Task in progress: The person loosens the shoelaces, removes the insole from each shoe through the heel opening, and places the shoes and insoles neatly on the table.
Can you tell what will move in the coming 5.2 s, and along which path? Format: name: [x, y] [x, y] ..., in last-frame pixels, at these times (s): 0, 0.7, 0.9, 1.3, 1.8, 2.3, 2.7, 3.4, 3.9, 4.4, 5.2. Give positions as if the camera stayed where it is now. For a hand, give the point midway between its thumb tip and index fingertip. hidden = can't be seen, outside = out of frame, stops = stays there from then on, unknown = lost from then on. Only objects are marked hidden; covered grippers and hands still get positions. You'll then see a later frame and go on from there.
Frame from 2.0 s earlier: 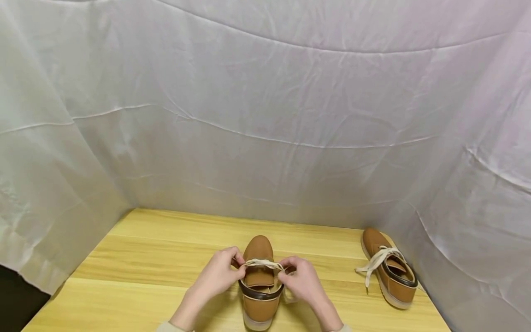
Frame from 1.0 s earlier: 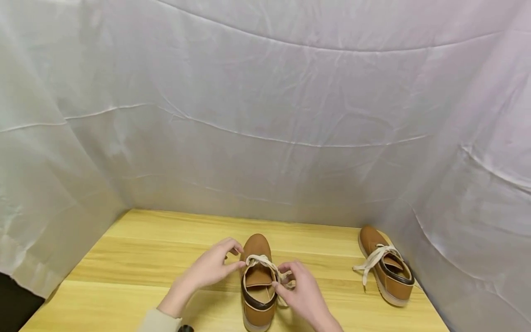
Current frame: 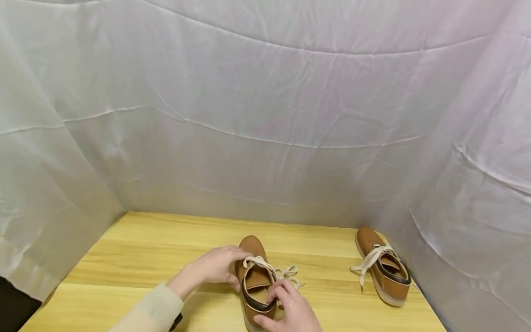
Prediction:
brown leather shoe with cream laces: [256, 279] [247, 285] stops
left hand: [249, 273] [237, 283] [237, 287] [235, 284] stops
right hand: [262, 310] [279, 290] [283, 284] [280, 277] [271, 274] [267, 275] [268, 276] [269, 276] [269, 278] [268, 274] [263, 269]

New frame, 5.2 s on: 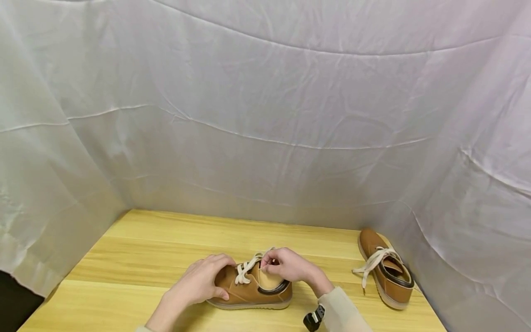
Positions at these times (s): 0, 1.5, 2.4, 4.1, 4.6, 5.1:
tan insole: [270, 279] [274, 279] [266, 279] [270, 278] [274, 278] [283, 277]
right hand: [264, 269] [286, 270] [272, 286] [285, 284] [292, 283] [300, 281]

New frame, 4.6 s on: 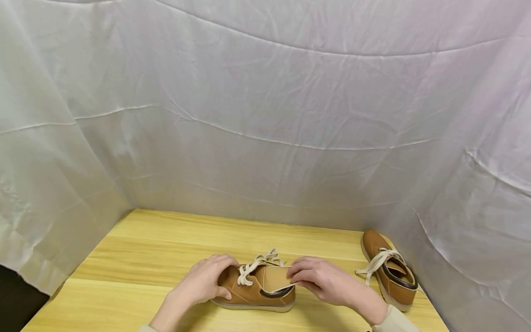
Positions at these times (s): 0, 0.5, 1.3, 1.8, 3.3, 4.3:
tan insole: [277, 279] [286, 278] [300, 277] [309, 278] [323, 250] [316, 255]
right hand: [295, 283] [303, 282] [316, 283] [330, 287] [330, 256] [321, 266]

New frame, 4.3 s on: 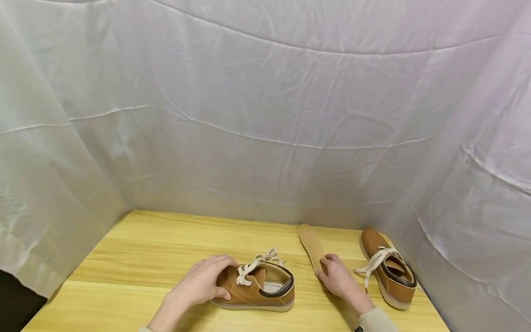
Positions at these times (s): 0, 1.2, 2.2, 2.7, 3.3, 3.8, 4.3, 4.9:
brown leather shoe with cream laces: [250, 287] [249, 286] [252, 286] [243, 286] [237, 284] [214, 270] [194, 248] [185, 240]
left hand: [236, 282] [255, 277] [253, 276] [235, 272] [231, 295] [209, 275] [185, 251] [173, 243]
right hand: [320, 265] [281, 259] [277, 277] [261, 299] [246, 294] [224, 273] [202, 250] [192, 240]

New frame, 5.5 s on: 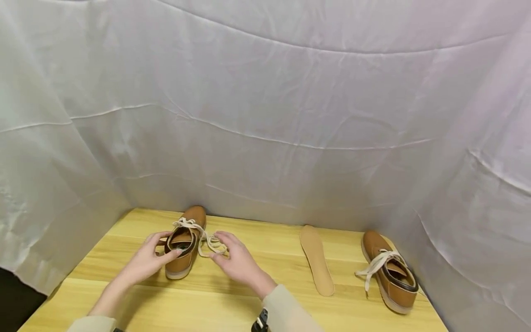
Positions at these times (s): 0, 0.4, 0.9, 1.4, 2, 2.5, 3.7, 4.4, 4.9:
brown leather shoe with cream laces: [390, 270] [390, 270] [390, 270] [390, 272] [389, 271] [388, 281] [389, 328] outside [343, 328]
left hand: [178, 241] [183, 241] [187, 242] [186, 242] [186, 242] [186, 242] [186, 242] [216, 243] [279, 268]
right hand: [213, 242] [261, 244] [338, 244] [392, 257] [393, 262] [394, 275] outside outside outside

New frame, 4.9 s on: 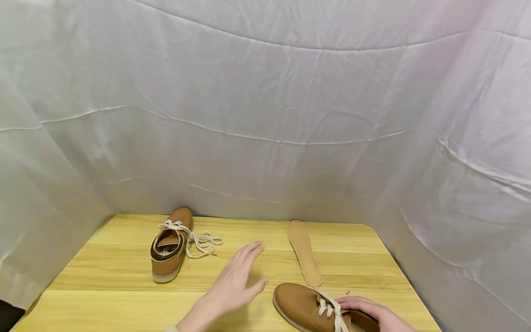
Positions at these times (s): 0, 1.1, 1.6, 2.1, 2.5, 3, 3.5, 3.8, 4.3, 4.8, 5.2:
brown leather shoe with cream laces: [330, 315] [270, 298] [254, 295] stops
left hand: [267, 262] [249, 296] [229, 292] [237, 290] stops
right hand: [348, 320] [287, 297] [272, 289] [267, 273] [254, 278] [254, 278] [254, 273] [256, 272] [257, 267] [260, 263] [261, 260]

